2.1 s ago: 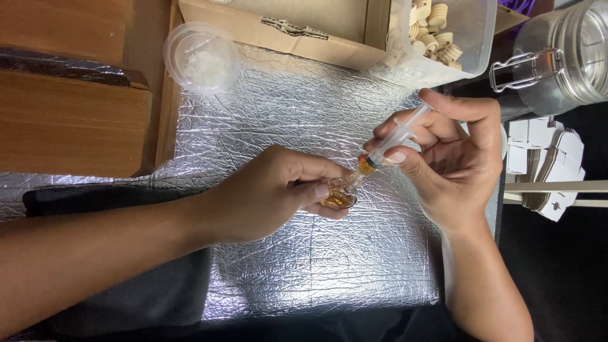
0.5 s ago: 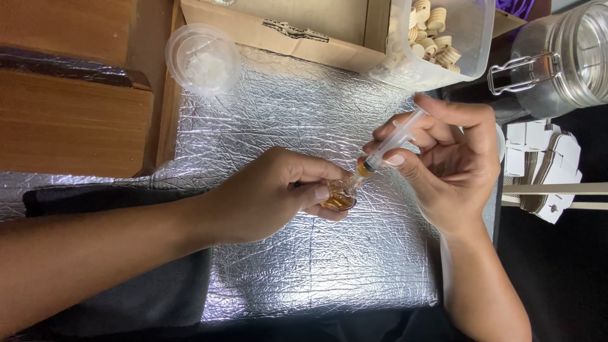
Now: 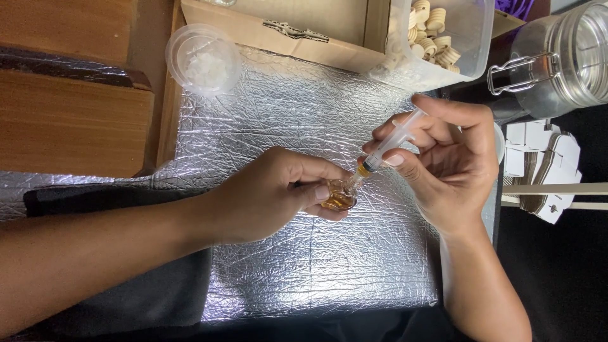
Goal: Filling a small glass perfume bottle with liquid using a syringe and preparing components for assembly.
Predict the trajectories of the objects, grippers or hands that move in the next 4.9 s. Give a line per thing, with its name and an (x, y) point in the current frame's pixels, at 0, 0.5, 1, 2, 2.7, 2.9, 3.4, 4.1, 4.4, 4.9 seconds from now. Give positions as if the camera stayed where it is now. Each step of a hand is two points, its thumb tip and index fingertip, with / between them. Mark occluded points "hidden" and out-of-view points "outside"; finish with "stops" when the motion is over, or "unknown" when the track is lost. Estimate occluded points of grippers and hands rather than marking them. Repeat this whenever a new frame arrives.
right hand: (390, 157)/(422, 110) (389, 158)/(423, 108) (391, 157)/(421, 110) (390, 157)/(421, 113) (391, 160)/(419, 116) (389, 158)/(417, 114) (392, 158)/(417, 118) (398, 154)/(418, 125) (399, 152)/(417, 128) (399, 137)/(418, 113)

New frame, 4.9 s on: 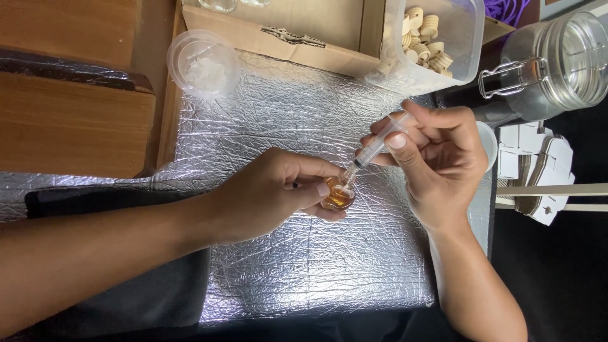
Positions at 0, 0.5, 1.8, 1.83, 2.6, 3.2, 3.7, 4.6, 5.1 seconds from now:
small glass perfume bottle with amber liquid: (339, 194) (343, 191) (326, 130) (326, 131) (324, 136) (329, 139) (329, 139) hidden hidden
clear plastic syringe: (378, 143) (377, 141) (413, 137) (414, 138) (414, 135) (572, 137) outside outside outside
left hand: (330, 191)/(350, 176) (340, 196)/(353, 173) (315, 150)/(334, 123) (316, 151)/(334, 124) (296, 154)/(332, 112) (335, 234)/(339, 264) outside outside outside
right hand: (394, 139)/(412, 115) (392, 131)/(405, 112) (431, 132)/(452, 111) (432, 133)/(452, 111) (431, 130)/(452, 93) outside outside outside outside

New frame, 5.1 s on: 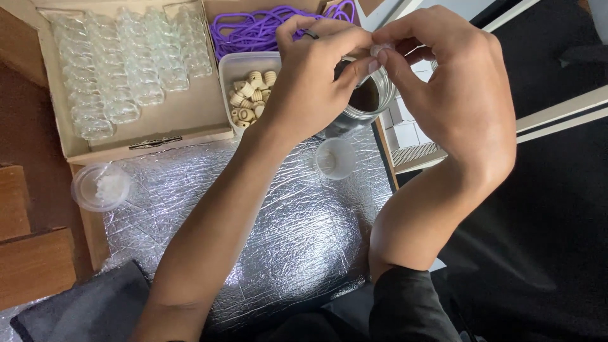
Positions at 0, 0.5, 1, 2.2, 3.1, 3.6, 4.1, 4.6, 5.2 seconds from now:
clear plastic syringe: (372, 63) (370, 73) (373, 56) (369, 55) (371, 53) stops
left hand: (382, 59)/(372, 59) (379, 63)/(381, 59) (374, 55)/(380, 46) (367, 58)/(376, 44) (369, 58)/(376, 52) stops
right hand: (390, 51)/(379, 39) (383, 57)/(383, 51) (377, 52)/(380, 45) (372, 57)/(372, 44) (381, 54)/(375, 45) (378, 51)/(377, 43) (378, 49)/(378, 43) (379, 47)/(379, 41) (380, 47)/(380, 38)

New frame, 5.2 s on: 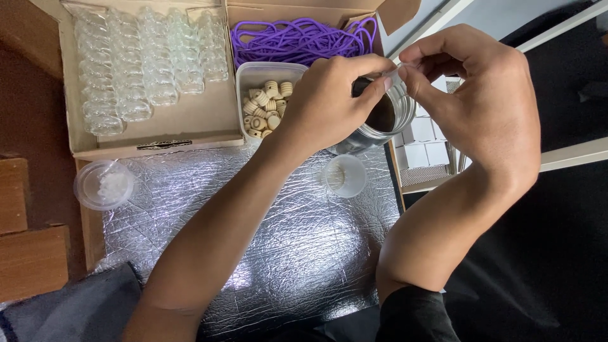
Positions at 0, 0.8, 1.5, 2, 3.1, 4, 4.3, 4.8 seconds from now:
small glass perfume bottle with amber liquid: hidden hidden hidden hidden hidden hidden (208, 225) (216, 210)
clear plastic syringe: (395, 72) (397, 72) (397, 72) (397, 72) (412, 77) (379, 185) (368, 189) (373, 146)
left hand: (390, 78)/(396, 74) (390, 78)/(396, 76) (389, 78)/(395, 73) (389, 78)/(395, 75) (400, 80)/(399, 59) (218, 223)/(252, 223) (188, 237)/(221, 204) (184, 231)/(225, 194)
right hand: (404, 70)/(405, 61) (406, 67)/(408, 57) (407, 67)/(413, 59) (408, 69)/(415, 60) (419, 78)/(429, 68) (378, 194)/(391, 182) (363, 201)/(387, 193) (376, 165)/(394, 152)

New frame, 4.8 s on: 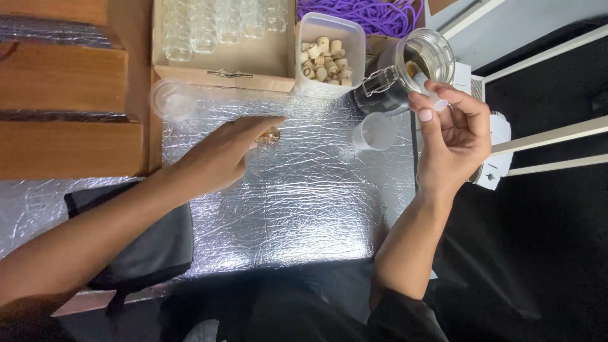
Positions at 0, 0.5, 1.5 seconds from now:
clear plastic syringe: (425, 86) (450, 86) (443, 82)
left hand: (240, 150)/(280, 124) (256, 141)/(282, 124) (272, 149)/(287, 125)
right hand: (424, 103)/(441, 93) (461, 105)/(473, 93) (449, 107)/(464, 97)

